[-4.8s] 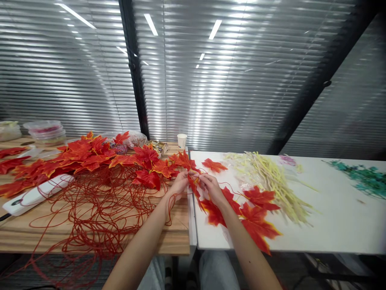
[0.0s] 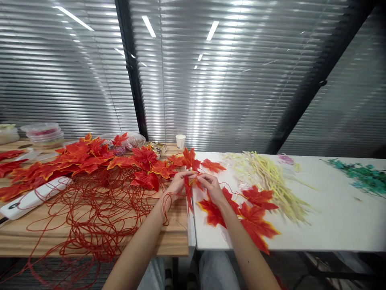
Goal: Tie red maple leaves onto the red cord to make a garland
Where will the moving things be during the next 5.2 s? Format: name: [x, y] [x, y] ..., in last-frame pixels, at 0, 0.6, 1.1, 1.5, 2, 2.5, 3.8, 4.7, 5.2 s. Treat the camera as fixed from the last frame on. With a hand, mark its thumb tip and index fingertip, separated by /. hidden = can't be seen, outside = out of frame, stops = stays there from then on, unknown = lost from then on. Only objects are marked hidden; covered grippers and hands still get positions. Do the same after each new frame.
red maple leaf sprig: [189, 180] [189, 181] [189, 179] [189, 179] [188, 177] [189, 178] [188, 180] [192, 178] [202, 176]
right hand: [199, 178]/[197, 180] [198, 179]/[197, 181] [198, 179]/[197, 182] [199, 178]/[195, 180] [198, 178]/[197, 175] [199, 177]/[199, 176] [197, 178]/[196, 176] [198, 177]/[199, 179] [210, 171]/[209, 173]

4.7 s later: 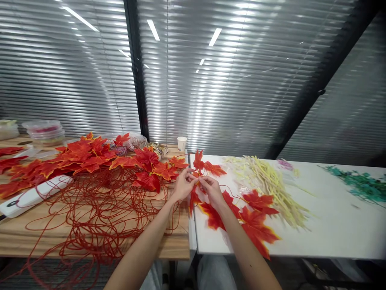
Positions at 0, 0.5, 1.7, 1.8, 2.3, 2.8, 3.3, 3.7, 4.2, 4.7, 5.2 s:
red maple leaf sprig: [197, 180] [207, 178] [234, 175] [241, 173] [223, 177] [232, 181] stops
red maple leaf garland: [247, 218] [247, 218] [254, 217] [256, 216] [254, 218] [253, 218] [250, 213] [250, 213] [254, 214] stops
left hand: [198, 179]/[195, 171] [198, 176]/[197, 175] [203, 197]/[202, 195] [203, 198]/[201, 196] [193, 171]/[194, 171] [190, 177]/[195, 175] [192, 177]/[196, 176] [190, 174]/[194, 173] [183, 171]/[184, 166] [169, 175]/[170, 173] [170, 176]/[172, 171]
right hand: [200, 179]/[200, 181] [212, 174]/[210, 176] [248, 178]/[247, 181] [253, 181]/[252, 183] [235, 175]/[238, 176] [248, 176]/[264, 180] [213, 171]/[212, 165] [202, 176]/[199, 176] [209, 173]/[207, 174] [235, 170]/[235, 172] [217, 171]/[217, 172]

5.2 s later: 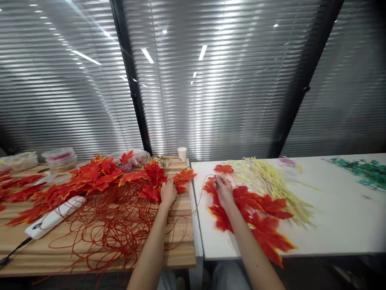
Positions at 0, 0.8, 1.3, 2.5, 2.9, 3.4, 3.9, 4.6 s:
red maple leaf sprig: [185, 176] [191, 181] [174, 155] [184, 177] [198, 176] stops
left hand: [173, 187]/[175, 181] [180, 185]/[180, 184] [172, 174]/[173, 174] [189, 183]/[190, 186] [193, 186]/[195, 185] [195, 188]/[198, 187] [196, 189]/[198, 187] [194, 189]/[198, 190]
right hand: [216, 177]/[216, 178] [202, 185]/[203, 189] [202, 185]/[202, 188] [202, 185]/[202, 187] [202, 185]/[201, 188] [202, 187]/[202, 191] stops

